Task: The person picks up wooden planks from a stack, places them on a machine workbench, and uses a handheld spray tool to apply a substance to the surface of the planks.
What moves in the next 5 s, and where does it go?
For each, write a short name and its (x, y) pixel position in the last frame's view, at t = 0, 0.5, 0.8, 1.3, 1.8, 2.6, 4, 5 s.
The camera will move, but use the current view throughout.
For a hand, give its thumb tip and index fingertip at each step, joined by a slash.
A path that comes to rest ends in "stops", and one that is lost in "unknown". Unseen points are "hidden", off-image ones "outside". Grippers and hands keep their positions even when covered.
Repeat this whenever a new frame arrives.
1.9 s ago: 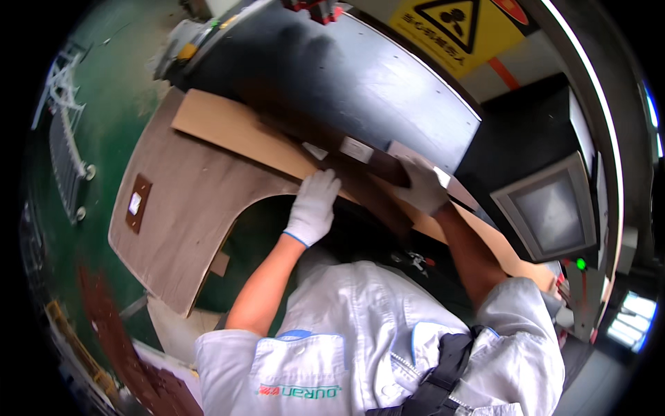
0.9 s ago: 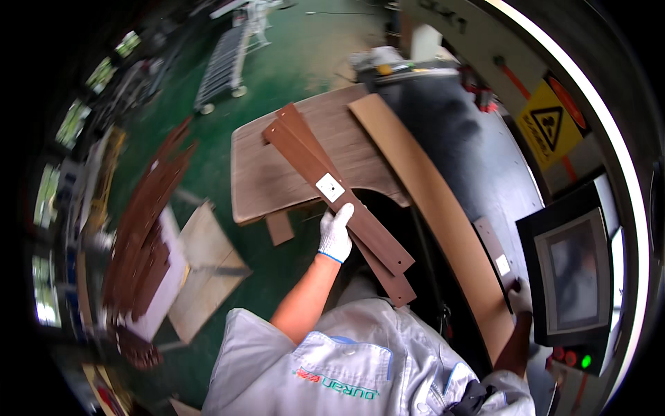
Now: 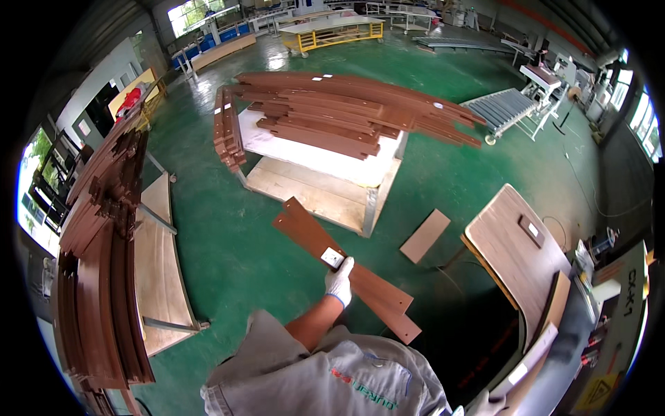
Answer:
brown labelled plank: (350, 274) (301, 211) (298, 192) (310, 176) hidden hidden hidden hidden
brown labelled plank: (341, 263) (303, 228) (296, 203) (306, 178) hidden hidden hidden hidden
short brown labelled plank: (525, 363) (329, 207) (305, 199) (311, 173) (314, 165) (319, 168) stops
bundle of long brown planks: (317, 138) (317, 138) (317, 138) (317, 138) (317, 138) (317, 145) (438, 206) (486, 242)
left hand: (349, 259)/(344, 257) (308, 222)/(317, 223) (304, 201)/(320, 201) (313, 175)/(324, 182) (268, 148)/(272, 154) (264, 139)/(268, 145) (418, 146)/(422, 152) (445, 184)/(444, 191)
right hand: (486, 391)/(496, 395) (356, 251)/(369, 231) (340, 229)/(340, 205) (344, 193)/(342, 174) (341, 179)/(349, 176) (369, 161)/(373, 166) (447, 343)/(454, 338) (525, 319)/(521, 317)

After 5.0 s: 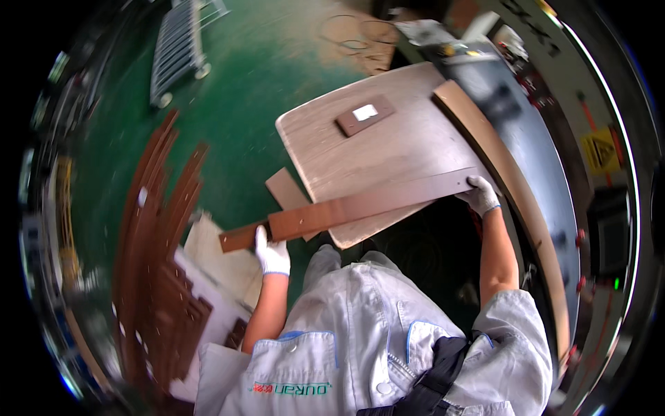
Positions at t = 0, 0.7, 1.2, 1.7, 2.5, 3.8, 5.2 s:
bundle of long brown planks: (359, 205) (330, 213) stops
long brown drilled planks: (164, 349) (164, 349) (164, 349) (193, 359) (350, 186) (357, 195) (357, 195)
left hand: (256, 228)/(263, 221) (230, 343)/(234, 339) (188, 374)/(190, 373) (187, 360)/(191, 347) (271, 276)/(279, 275) (279, 369)/(283, 369) (228, 401)/(224, 388)
right hand: (471, 177)/(462, 174) (298, 260)/(289, 245) (198, 319)/(172, 304) (233, 338)/(214, 329) (411, 190)/(402, 164) (276, 339)/(249, 322) (194, 392)/(203, 389)

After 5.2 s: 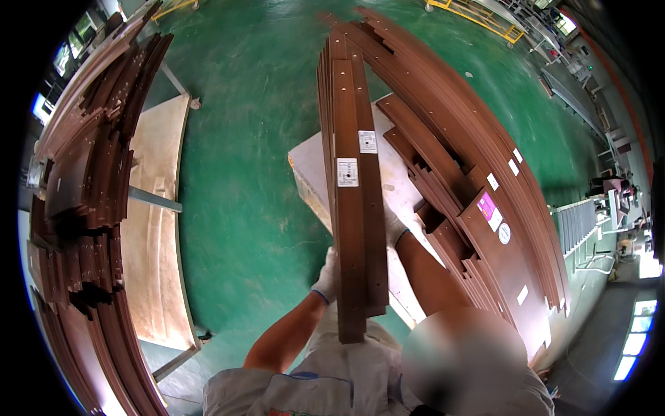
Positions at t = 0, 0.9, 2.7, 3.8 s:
thick stack of narrow brown planks: (353, 182) (379, 202) (358, 182) (396, 222)
left hand: (330, 246)/(352, 247) (388, 291)/(381, 288) (308, 196)/(316, 190) (442, 333)/(447, 327)
right hand: (371, 195)/(354, 198) (420, 212)/(399, 214) (390, 160)/(383, 142) (427, 402)/(424, 398)

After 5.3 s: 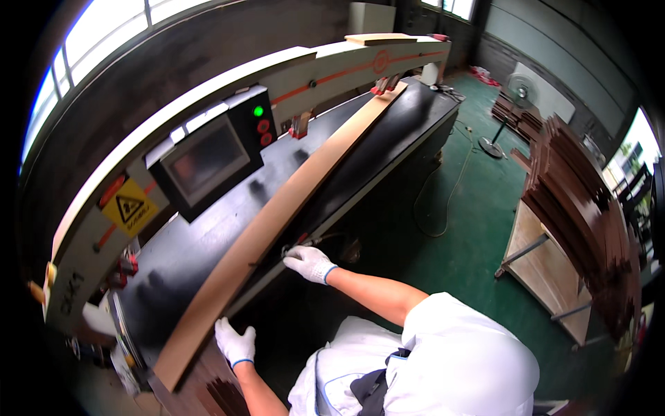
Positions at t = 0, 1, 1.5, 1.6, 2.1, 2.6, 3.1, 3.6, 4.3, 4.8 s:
white tape measure: hidden (429, 86) (429, 86) (429, 86) (429, 86) (429, 86) (429, 87) (454, 85) (456, 90) hidden
left hand: (248, 331)/(223, 320) (397, 193)/(392, 179) (394, 148)/(383, 139) (399, 136)/(391, 128) (420, 94)/(419, 89) (419, 96)/(419, 96) (417, 99)/(415, 100) (447, 92)/(445, 95) (423, 90)/(423, 88) (437, 104)/(434, 104)
right hand: (286, 261)/(288, 258) (455, 199)/(456, 203) (454, 140)/(456, 143) (452, 130)/(454, 132) (443, 106)/(445, 105) (442, 90)/(444, 95) (447, 101)/(449, 98) (453, 94)/(452, 97) (452, 102)/(454, 97) (442, 92)/(442, 93)

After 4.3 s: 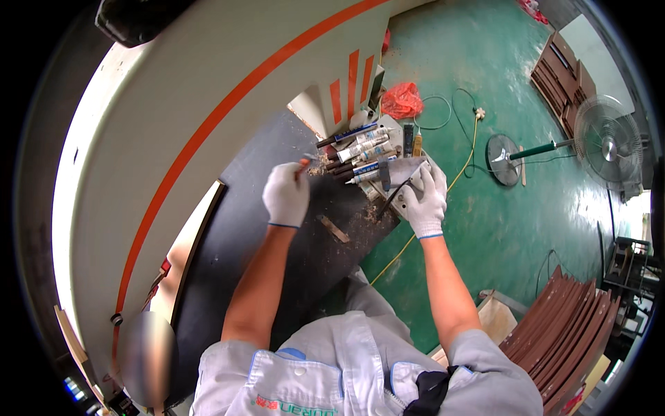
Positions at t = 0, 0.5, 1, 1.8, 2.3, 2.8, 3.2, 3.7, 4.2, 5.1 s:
small red glue tube: (302, 166) (338, 136) hidden hidden hidden hidden hidden hidden hidden hidden
left hand: (298, 169)/(297, 163) (306, 274)/(300, 265) (333, 374)/(330, 372) (360, 359)/(364, 355) (333, 394)/(336, 391) (321, 401)/(325, 399) (306, 399)/(311, 396) outside outside outside
right hand: (407, 189)/(422, 168) (389, 140)/(393, 128) (328, 336)/(321, 325) (323, 309)/(325, 299) (283, 361)/(283, 351) (252, 367)/(252, 359) (223, 403)/(225, 400) outside/(200, 415) outside/(175, 411) outside

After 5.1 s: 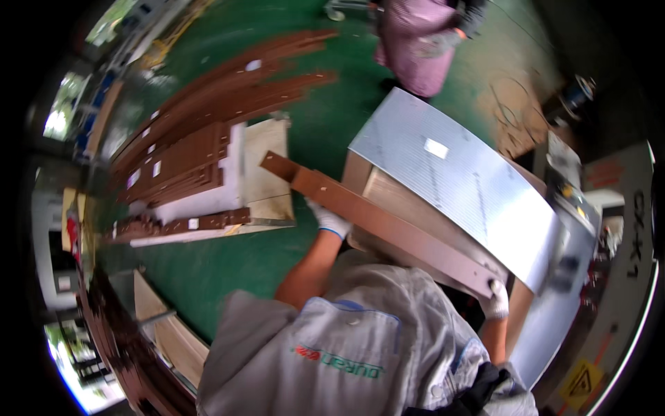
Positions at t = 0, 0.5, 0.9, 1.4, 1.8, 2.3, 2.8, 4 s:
bundle of long brown planks: (384, 226) (346, 209) (314, 202) (218, 169) (172, 162) (164, 164) (168, 148) hidden
silver foil-faced panel: (462, 182) (462, 182) (462, 182) (462, 182) (462, 182) (462, 182) (462, 182) (480, 200)
long tan board: (517, 312) (517, 312) (517, 312) (517, 312) (517, 312) (517, 312) (517, 312) (478, 403)
left hand: (305, 193)/(325, 177) (314, 205)/(333, 187) (297, 200)/(316, 182) (204, 172)/(216, 150) (158, 170)/(165, 150) (139, 174)/(151, 182) (137, 178)/(133, 174) (370, 131)/(359, 136)
right hand: (495, 284)/(486, 267) (481, 274)/(471, 259) (485, 263)/(470, 250) (349, 157)/(346, 160) (243, 112)/(251, 118) (207, 115)/(221, 113) (256, 149)/(278, 146) (496, 316)/(522, 317)

